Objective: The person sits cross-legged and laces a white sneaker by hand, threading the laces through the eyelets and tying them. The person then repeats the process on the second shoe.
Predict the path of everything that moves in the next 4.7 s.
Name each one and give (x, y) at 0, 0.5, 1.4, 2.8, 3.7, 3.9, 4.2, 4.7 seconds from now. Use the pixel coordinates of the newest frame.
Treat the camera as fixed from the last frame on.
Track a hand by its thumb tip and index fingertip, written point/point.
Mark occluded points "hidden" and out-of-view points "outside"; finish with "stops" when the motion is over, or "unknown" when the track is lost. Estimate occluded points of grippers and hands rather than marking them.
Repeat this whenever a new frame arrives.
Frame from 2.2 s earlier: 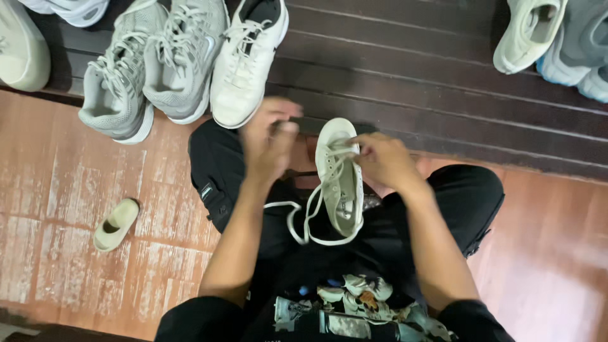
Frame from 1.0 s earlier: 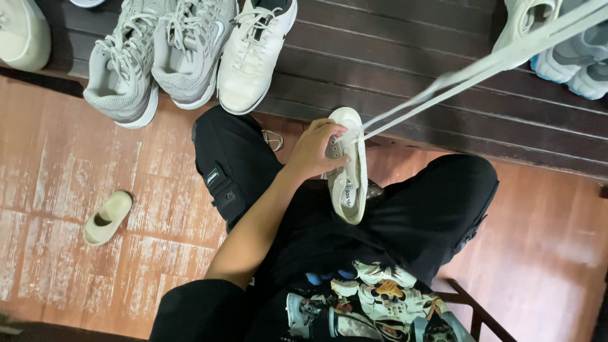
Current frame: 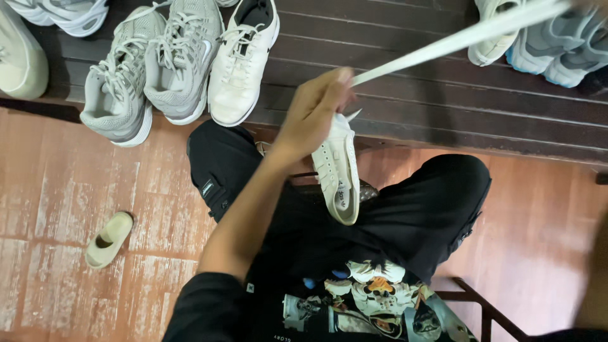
cream canvas sneaker: (338, 171) (338, 171) (340, 163) (342, 154) (341, 158) (341, 158) (340, 155) (339, 161)
flat white shoelace: (447, 46) (331, 101) (400, 184) hidden hidden hidden hidden hidden
left hand: (349, 79)/(351, 108) (312, 69)/(320, 82) (343, 190)/(337, 175) (345, 149)/(340, 140) (321, 145)/(332, 143) (321, 150)/(326, 140) (342, 177)/(339, 135) (334, 178)/(346, 162)

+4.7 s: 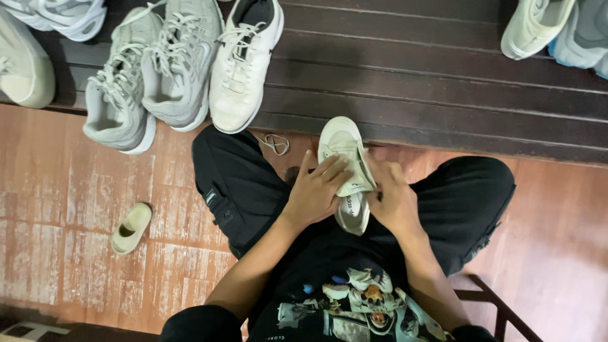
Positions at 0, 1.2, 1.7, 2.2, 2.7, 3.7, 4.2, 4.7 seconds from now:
cream canvas sneaker: (346, 174) (367, 154) outside outside outside (472, 39) stops
cream canvas sneaker: (534, 25) (534, 25) (534, 25) outside stops
white sneaker with black lining: (244, 65) (244, 65) (244, 65) (244, 65) (244, 65) (302, 125) (367, 172) (373, 169)
thin white shoelace: (239, 46) (239, 46) (239, 46) (239, 46) (239, 46) (239, 46) (239, 46) (368, 194)
left hand: (340, 192)/(354, 174) (338, 194)/(329, 150) (330, 172)/(334, 159) (332, 172)/(337, 162) (332, 173)/(338, 162) (311, 178)/(287, 134) (345, 218)/(343, 188) (357, 203)/(358, 204)
right hand: (372, 195)/(365, 162) (375, 193)/(383, 162) outside (524, 20)/(544, 23) (449, 34)/outside (295, 159)/(310, 133) (358, 218)/(359, 219) (377, 206)/(383, 206)

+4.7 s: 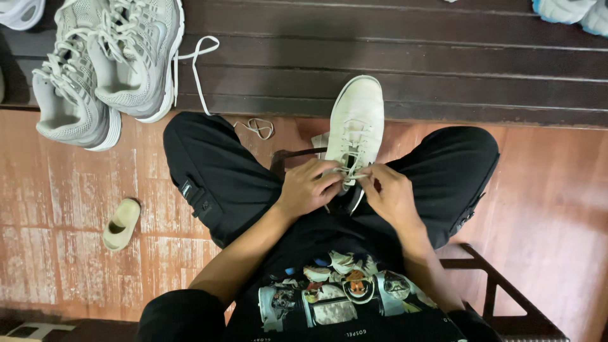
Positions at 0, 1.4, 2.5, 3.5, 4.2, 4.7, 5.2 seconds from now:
thin white shoelace: (352, 169) (354, 170) (360, 161) (348, 158) (343, 150) (343, 146) (350, 142)
left hand: (341, 178)/(341, 180) (311, 185)/(300, 143) (329, 189)/(330, 169) (318, 180)/(325, 157) (329, 180)/(324, 159) (324, 182)/(322, 158) (325, 183)/(322, 153)
right hand: (362, 180)/(367, 180) (360, 217)/(365, 215) (438, 119)/(425, 123) (375, 148)/(380, 154) (338, 164)/(341, 157) (361, 154)/(360, 134) (387, 125)/(388, 114)

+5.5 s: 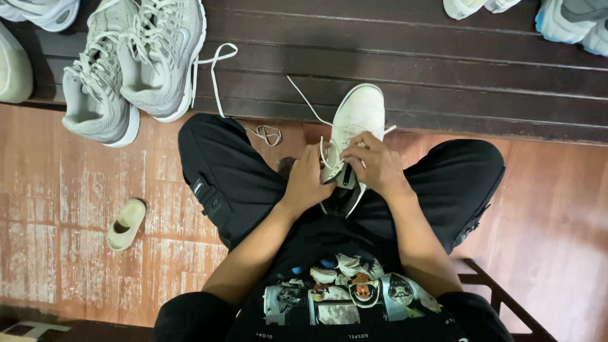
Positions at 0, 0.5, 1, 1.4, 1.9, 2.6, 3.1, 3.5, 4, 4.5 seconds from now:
white sneaker with black lining: (353, 146) (353, 146) (354, 146) (358, 147) (353, 146) (356, 144) (354, 144) (343, 147) (342, 146) (335, 148)
thin white shoelace: (346, 150) (349, 146) (353, 143) (361, 140) (358, 139) (366, 153) (356, 152) (339, 143) (326, 140) (321, 141)
left hand: (334, 183)/(331, 145) (335, 182)/(328, 127) (334, 181)/(322, 131) (325, 174)/(316, 135) (348, 170)/(346, 150) (345, 154)/(342, 161) (340, 146)/(330, 147) (324, 153)/(325, 140) (267, 99)/(267, 113) (269, 99)/(273, 117)
right hand: (351, 156)/(346, 155) (346, 164)/(341, 155) (385, 142)/(385, 131) (397, 109)/(397, 107) (403, 131)/(424, 108) (359, 256)/(388, 273) (349, 178)/(358, 158) (354, 178)/(351, 160) (355, 180)/(351, 163) (353, 181)/(347, 158)

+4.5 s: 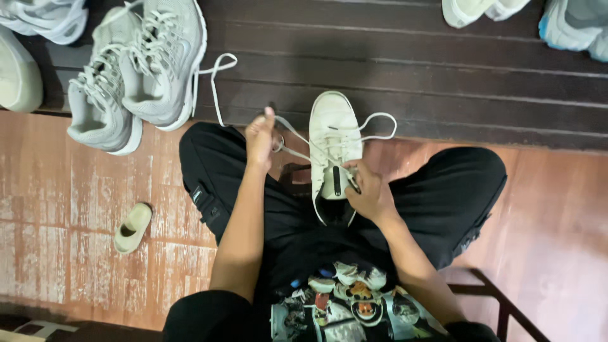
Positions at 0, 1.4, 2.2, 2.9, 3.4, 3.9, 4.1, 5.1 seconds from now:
thin white shoelace: (321, 150) (337, 148) (347, 150) (340, 149) (342, 152) (352, 154) (357, 152) (351, 152)
left hand: (269, 109)/(273, 127) (337, 171)/(322, 145) (326, 175)/(328, 151) (327, 176)/(328, 146) (326, 177)/(328, 147) (325, 175)/(325, 143) (327, 177)/(327, 143) (332, 174)/(318, 165)
right hand: (352, 191)/(346, 168) (347, 161)/(347, 152) (365, 153)/(362, 149) (351, 158)/(359, 160) (354, 157)/(353, 158) (384, 144)/(381, 149) (418, 122)/(410, 131) (402, 146)/(423, 129)

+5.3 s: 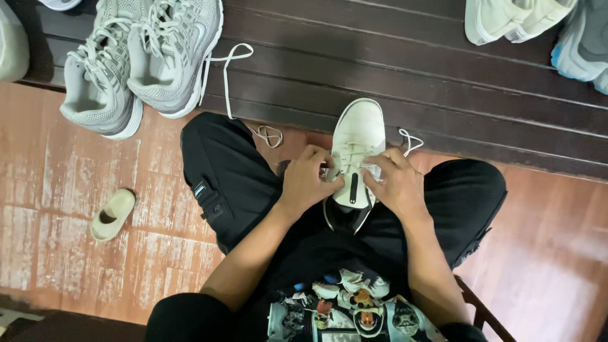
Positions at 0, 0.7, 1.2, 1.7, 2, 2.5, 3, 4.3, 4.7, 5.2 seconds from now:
white sneaker with black lining: (355, 165) (358, 168) (364, 173) (366, 170) (365, 172) (364, 172) (367, 171) (365, 167) stops
thin white shoelace: (357, 160) (364, 166) (359, 170) (356, 168) (366, 165) (368, 167) (379, 176) (376, 171) (377, 164) (376, 164)
left hand: (345, 178)/(329, 170) (344, 182)/(344, 169) (351, 186)/(338, 169) (347, 185)/(340, 165) (345, 186)/(345, 165) (343, 185)/(353, 164) (354, 173)/(358, 165) (373, 169)/(380, 165) (370, 165)/(368, 171) (365, 156)/(362, 172)
right hand: (363, 173)/(367, 165) (379, 168)/(384, 172) (364, 175)/(371, 167) (364, 168)/(368, 168) (379, 174)/(380, 161) (379, 179)/(385, 178) (413, 175)/(420, 168) (375, 191)/(383, 175) stops

